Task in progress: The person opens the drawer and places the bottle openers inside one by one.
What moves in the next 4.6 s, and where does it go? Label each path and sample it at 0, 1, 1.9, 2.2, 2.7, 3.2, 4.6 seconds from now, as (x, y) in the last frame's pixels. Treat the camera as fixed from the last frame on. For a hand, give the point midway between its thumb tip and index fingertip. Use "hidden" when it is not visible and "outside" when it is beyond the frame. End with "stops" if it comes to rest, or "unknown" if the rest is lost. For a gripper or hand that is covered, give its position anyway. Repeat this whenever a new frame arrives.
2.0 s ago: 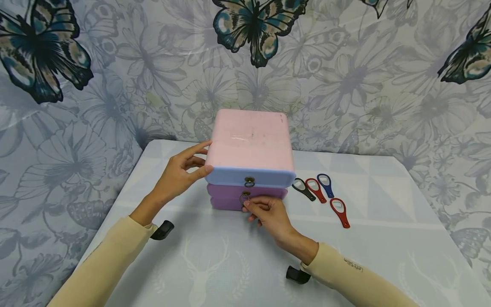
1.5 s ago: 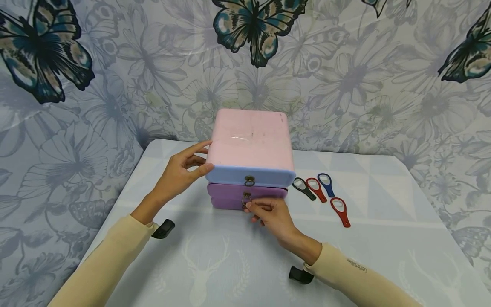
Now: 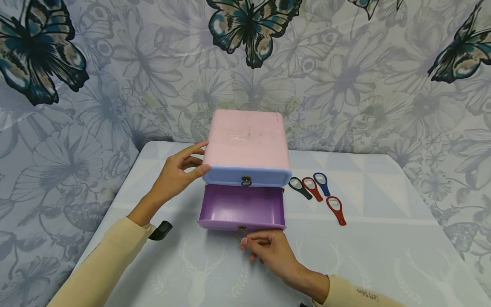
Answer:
right hand: (240, 244) (249, 257) (289, 247) (305, 230) (324, 217) (337, 217) (341, 217)

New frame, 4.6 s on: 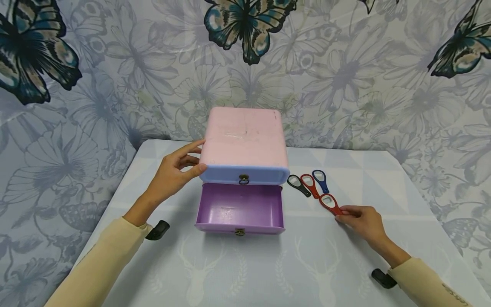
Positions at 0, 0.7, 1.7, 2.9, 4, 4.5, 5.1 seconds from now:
red bottle opener: (332, 206) (323, 200) (287, 203) (234, 211) (225, 213) stops
right hand: (340, 215) (331, 208) (299, 213) (245, 216) (230, 209) (247, 212) (263, 213)

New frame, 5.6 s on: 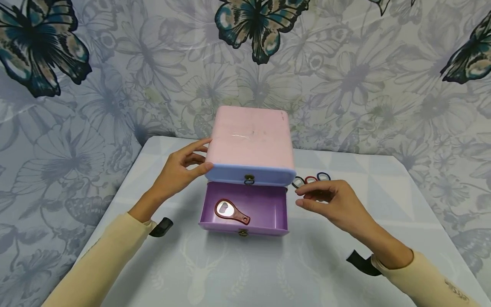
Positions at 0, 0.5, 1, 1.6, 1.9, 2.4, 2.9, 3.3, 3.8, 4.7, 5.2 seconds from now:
blue bottle opener: (324, 177) (324, 177) (324, 177) (325, 181) (325, 181) (325, 181) (327, 179) (329, 171) (322, 168) (307, 176) (285, 194)
right hand: (298, 200) (319, 184) (331, 177) (330, 183) (329, 188) (331, 192) (333, 189) (335, 181) (329, 178) (319, 191) (300, 206)

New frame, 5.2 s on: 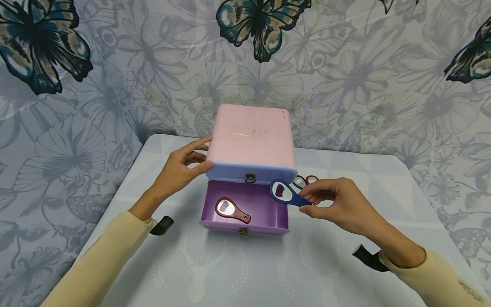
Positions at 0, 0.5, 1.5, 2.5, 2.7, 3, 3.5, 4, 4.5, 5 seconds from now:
purple middle drawer: (245, 211) (245, 211) (245, 211) (245, 211) (245, 211) (245, 211) (245, 211) (245, 209) (245, 205) (246, 199)
blue bottle opener: (288, 194) (265, 203) (258, 200) (255, 196) stops
right hand: (302, 206) (279, 213) (268, 207) (257, 244) (251, 259) (244, 265) (242, 247) (239, 246) (240, 237) (242, 222)

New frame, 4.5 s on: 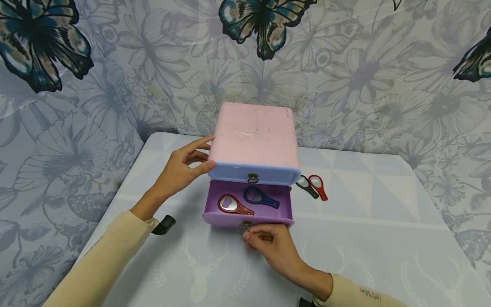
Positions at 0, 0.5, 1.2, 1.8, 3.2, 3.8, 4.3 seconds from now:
purple middle drawer: (248, 206) (248, 200) (249, 191) stops
left hand: (213, 150) (213, 150) (213, 150) (213, 149) (213, 150) (215, 160) (215, 161)
right hand: (243, 239) (244, 223) (248, 206) (250, 200) (251, 211) stops

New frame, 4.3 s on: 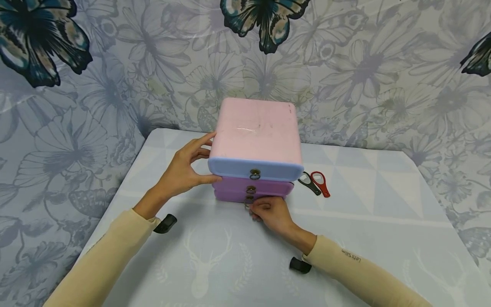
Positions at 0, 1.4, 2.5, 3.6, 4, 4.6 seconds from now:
purple bottom drawer: (249, 198) (249, 209) (249, 217) stops
left hand: (217, 157) (217, 157) (217, 157) (212, 142) (212, 142) unknown
right hand: (250, 209) (249, 233) (248, 254) (266, 251) (285, 234) (309, 199)

